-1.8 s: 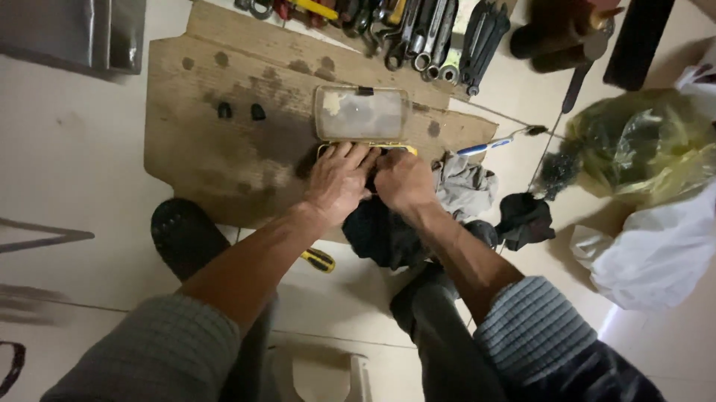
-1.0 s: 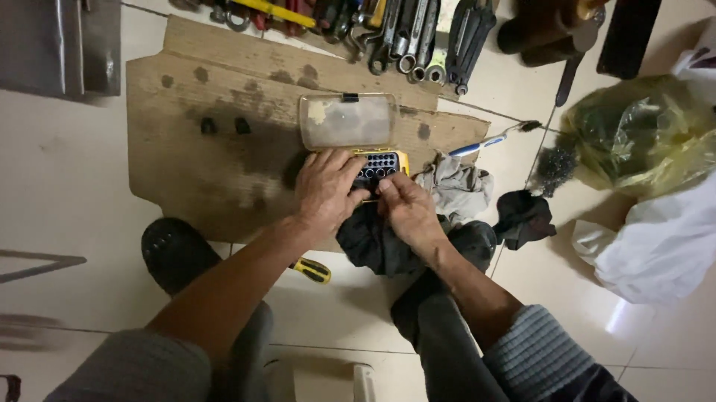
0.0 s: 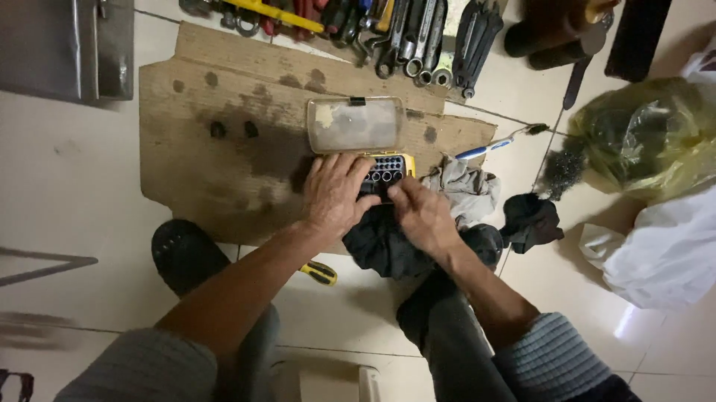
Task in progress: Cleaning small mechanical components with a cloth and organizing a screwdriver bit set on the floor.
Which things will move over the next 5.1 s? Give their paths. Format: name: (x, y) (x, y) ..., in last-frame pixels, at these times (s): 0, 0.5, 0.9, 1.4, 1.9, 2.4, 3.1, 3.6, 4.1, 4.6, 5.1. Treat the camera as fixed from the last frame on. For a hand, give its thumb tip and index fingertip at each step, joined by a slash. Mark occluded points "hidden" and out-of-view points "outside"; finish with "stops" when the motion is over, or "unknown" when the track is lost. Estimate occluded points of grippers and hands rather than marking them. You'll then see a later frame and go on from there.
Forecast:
large black cloth: (385, 246) (385, 246) (385, 246) (385, 246) (385, 246) (385, 246) (385, 246) (442, 256) (504, 216) stops
small hex key: hidden (423, 170) (426, 142) (420, 122) (431, 98) outside hidden hidden hidden hidden hidden
large dark hex key: hidden hidden hidden hidden hidden hidden hidden hidden (398, 237) (381, 235) (390, 239)
left hand: (376, 202)/(370, 164) (381, 183)/(371, 173) (382, 176)/(372, 174) (385, 177)/(375, 172) (367, 200)/(369, 185) (310, 216)/(314, 206) (302, 222)/(304, 213) (312, 275)/(311, 258) (315, 274)/(316, 261) (361, 233)/(367, 217) (378, 253)/(377, 265)
right hand: (391, 188)/(392, 200) (426, 177)/(425, 184) (430, 148)/(427, 153) (420, 135)/(422, 134) (434, 101)/(433, 117) outside (445, 208)/(442, 173) (482, 279)/(483, 264) (489, 235)/(531, 210) (398, 241)/(394, 233) (400, 242)/(393, 243)

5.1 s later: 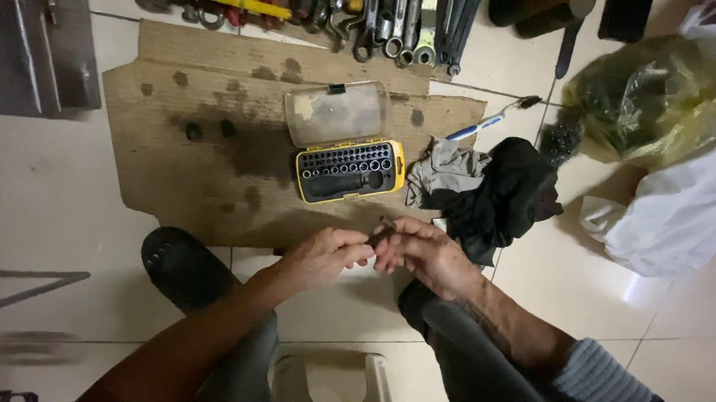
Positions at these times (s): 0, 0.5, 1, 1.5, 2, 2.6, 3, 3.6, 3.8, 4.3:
large dark hex key: (380, 231) (375, 185) (367, 174) (362, 171) (357, 167) hidden hidden (364, 147) (357, 144) (387, 213)
left hand: (369, 246)/(370, 258) (357, 202)/(349, 155) (351, 198)/(348, 141) (353, 198)/(348, 140) (352, 200)/(346, 140) (354, 200)/(347, 141) (352, 198)/(346, 141) (352, 199)/(345, 141) (351, 199)/(344, 141) (361, 189)/(356, 155)
right hand: (389, 234)/(383, 236) (371, 187)/(370, 199) (363, 174)/(368, 190) (362, 165)/(366, 169) (362, 170)/(366, 179) (375, 182)/(374, 175) (380, 173)/(384, 166) (385, 158)/(383, 155) (375, 161)/(376, 168) (381, 201)/(385, 214)

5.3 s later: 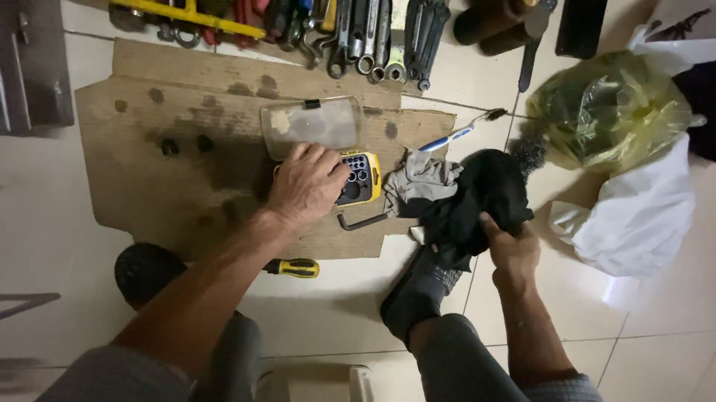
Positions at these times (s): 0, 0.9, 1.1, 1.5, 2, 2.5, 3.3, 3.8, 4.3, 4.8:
large black cloth: (479, 207) (411, 223) (427, 222) (426, 229) (455, 204) (424, 226) (429, 244) (416, 243) (418, 259) (415, 237)
small chrome socket: (350, 175) hidden hidden hidden (403, 206) hidden hidden hidden hidden (404, 215)
left hand: (345, 175)/(340, 174) (389, 237)/(395, 237) (413, 227)/(415, 232) (414, 220)/(427, 221) (396, 202)/(405, 210) (411, 227)/(407, 247) (410, 232)/(392, 258) (410, 231)/(409, 243) (406, 240)/(408, 227) (404, 221)/(404, 208)
right hand: (479, 214)/(502, 214) (407, 247)/(409, 215) (426, 219)/(426, 206) (427, 235)/(434, 218) (501, 220)/(488, 205) (420, 246)/(421, 213) (428, 236)/(429, 239) (430, 224)/(423, 229) (424, 222)/(414, 226) (447, 208)/(428, 212)

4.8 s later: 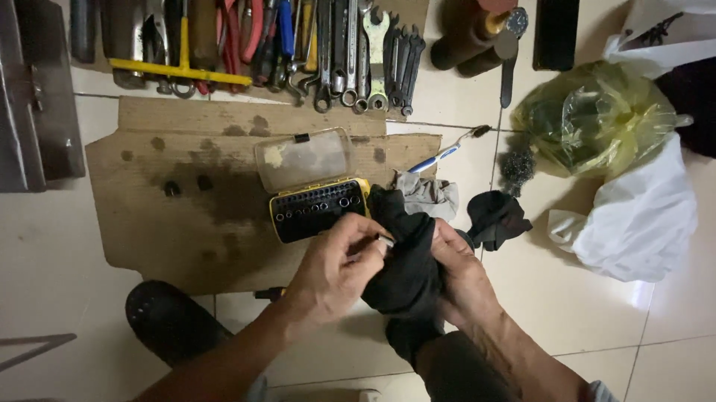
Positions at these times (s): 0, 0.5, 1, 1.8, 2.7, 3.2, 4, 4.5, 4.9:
large black cloth: (403, 259) (390, 261) (395, 285) (379, 267) (365, 280) stops
small chrome socket: (386, 240) hidden hidden (351, 258) (330, 209) stops
left hand: (385, 247)/(386, 233) (376, 249)/(376, 240) (381, 273)/(379, 269) (348, 258)/(352, 255) (336, 257)/(336, 256) (330, 260)/(331, 260) (330, 264)/(331, 264) (306, 250)/(300, 249) (301, 246)/(296, 242)
right hand: (431, 229)/(414, 234) (402, 252)/(388, 226) (396, 267)/(394, 251) (398, 259)/(400, 241) (332, 214)/(334, 209) (326, 208)/(329, 205) (328, 209)/(328, 205) (335, 207)/(352, 196) (328, 210)/(343, 204)

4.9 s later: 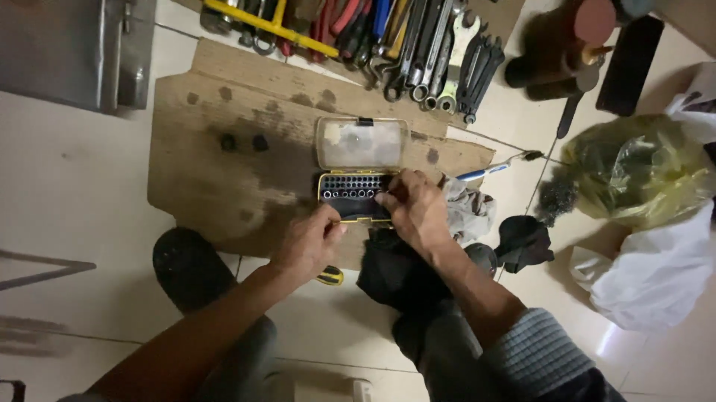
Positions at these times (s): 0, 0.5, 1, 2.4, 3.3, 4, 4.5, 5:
large black cloth: (401, 274) (401, 274) (401, 274) (406, 260) (404, 284) (411, 272) (408, 255) (407, 272)
small chrome socket: hidden hidden hidden (384, 203) hidden (395, 243) (392, 245) (389, 247)
left hand: (344, 226)/(338, 220) (349, 215)/(345, 194) (356, 208)/(353, 189) (381, 204)/(388, 204) (402, 273)/(394, 268) (394, 237)/(401, 233) (401, 244)/(404, 239) (396, 259)/(403, 257)
right hand: (375, 197)/(391, 194) (376, 201)/(367, 193) (372, 196)/(375, 188) (447, 267)/(454, 265) (411, 277)/(412, 263) (439, 256)/(437, 242) (407, 268)/(416, 239) (411, 261)/(414, 245)

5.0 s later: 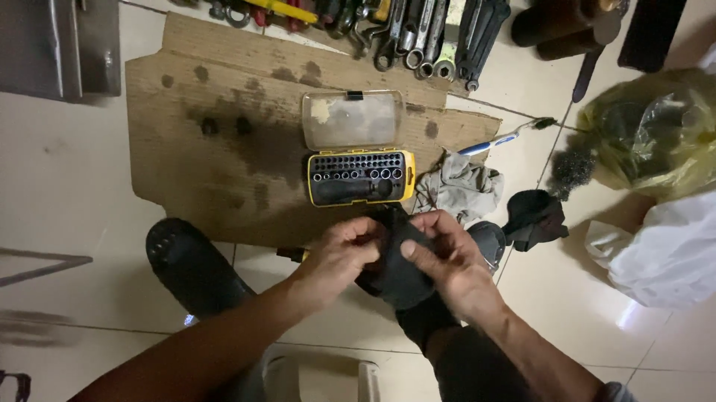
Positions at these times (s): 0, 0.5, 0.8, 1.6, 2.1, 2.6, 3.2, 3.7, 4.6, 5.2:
large black cloth: (401, 259) (396, 255) (384, 258) stops
small chrome socket: (383, 232) (381, 233) (372, 222) (371, 220) (374, 193) (361, 176) stops
left hand: (388, 246)/(396, 243) (381, 230)/(381, 231) (368, 217)/(372, 221) (368, 217)/(374, 220) (360, 213)/(365, 216) (353, 220)/(356, 221) (348, 218)/(344, 217) (315, 192)/(308, 206) (317, 194)/(308, 195) (313, 193)/(304, 191)
right hand: (404, 247)/(408, 230) (422, 254)/(424, 236) (394, 245)/(400, 222) (376, 225)/(377, 220) (371, 200)/(376, 189) (360, 180)/(365, 171) (363, 175)/(370, 171) (364, 176)/(373, 170) (359, 181)/(372, 176) (369, 185)/(370, 176)

